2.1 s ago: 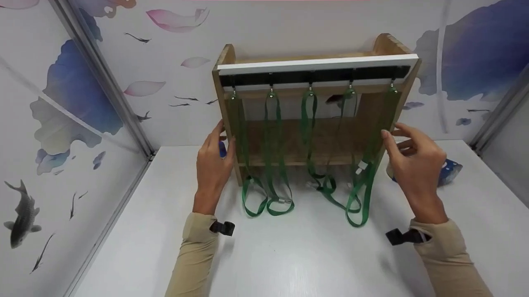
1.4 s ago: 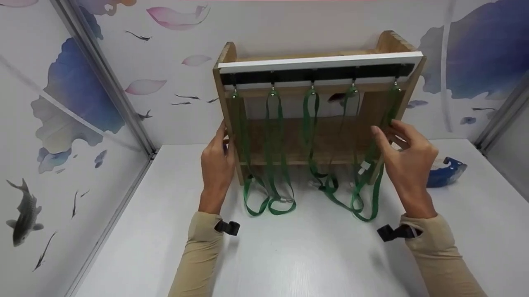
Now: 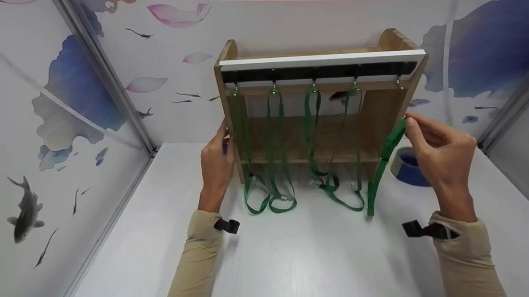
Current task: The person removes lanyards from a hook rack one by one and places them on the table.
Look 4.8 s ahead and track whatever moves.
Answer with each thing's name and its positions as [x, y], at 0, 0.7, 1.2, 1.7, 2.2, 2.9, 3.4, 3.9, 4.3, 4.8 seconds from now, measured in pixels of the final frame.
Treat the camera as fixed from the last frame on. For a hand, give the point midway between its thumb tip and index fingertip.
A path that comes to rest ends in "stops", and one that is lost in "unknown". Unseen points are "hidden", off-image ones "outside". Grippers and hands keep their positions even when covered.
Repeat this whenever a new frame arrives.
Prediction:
green lanyard: [383, 163] [381, 188] [391, 197] [374, 206] [372, 205] [382, 196] [392, 195] [420, 203] stops
right hand: [410, 119] [410, 140] [404, 165] [370, 219] [370, 213] [386, 206] [392, 194] [359, 145] [342, 139] [347, 137]

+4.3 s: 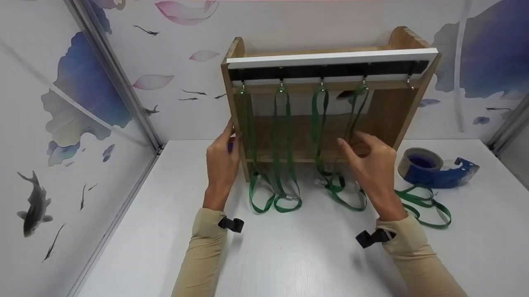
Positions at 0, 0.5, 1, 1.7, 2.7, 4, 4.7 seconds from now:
green lanyard: [351, 136] [352, 148] [340, 165] [339, 171] [360, 194] [353, 195] [357, 198]
right hand: [350, 139] [354, 137] [358, 133] [355, 136] [373, 164] [349, 210] [381, 154]

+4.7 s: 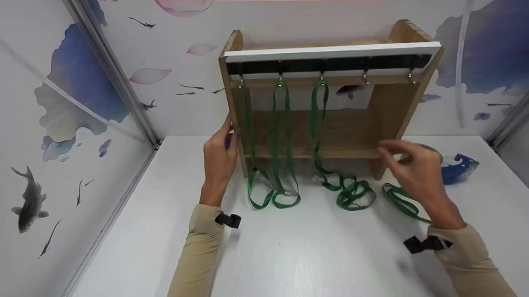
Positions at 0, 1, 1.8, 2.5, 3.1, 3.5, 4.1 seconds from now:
green lanyard: [317, 135] [317, 135] [322, 128] [323, 133] [316, 162] [317, 162] [307, 175]
left hand: [241, 124] [252, 121] [332, 137] [325, 130] [321, 129] [322, 130] [313, 148]
right hand: [381, 150] [396, 134] stops

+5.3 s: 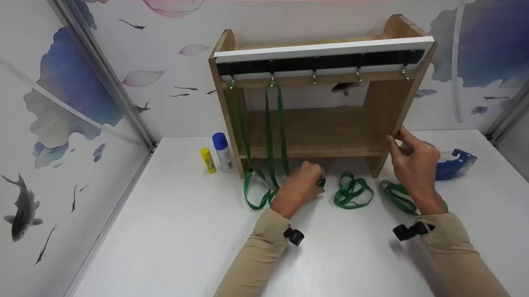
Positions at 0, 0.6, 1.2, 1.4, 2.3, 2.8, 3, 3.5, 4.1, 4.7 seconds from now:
green lanyard: [276, 144] [276, 144] [281, 146] [280, 147] [281, 163] [270, 187] [270, 196] [273, 206] [273, 199] [273, 199]
left hand: [326, 186] [276, 136] [289, 142] [285, 139] [278, 130] [282, 164] [286, 175] [289, 187] [279, 165] [243, 134]

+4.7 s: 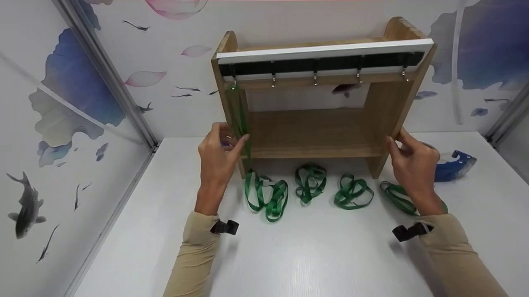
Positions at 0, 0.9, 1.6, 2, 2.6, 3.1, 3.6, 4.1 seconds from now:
green lanyard: [246, 148] [241, 143] [246, 165] [241, 165] [212, 164] [237, 186] [223, 197] [234, 201]
left hand: [245, 134] [244, 132] [240, 129] [239, 131] [215, 138] [241, 164] [234, 174] [252, 198]

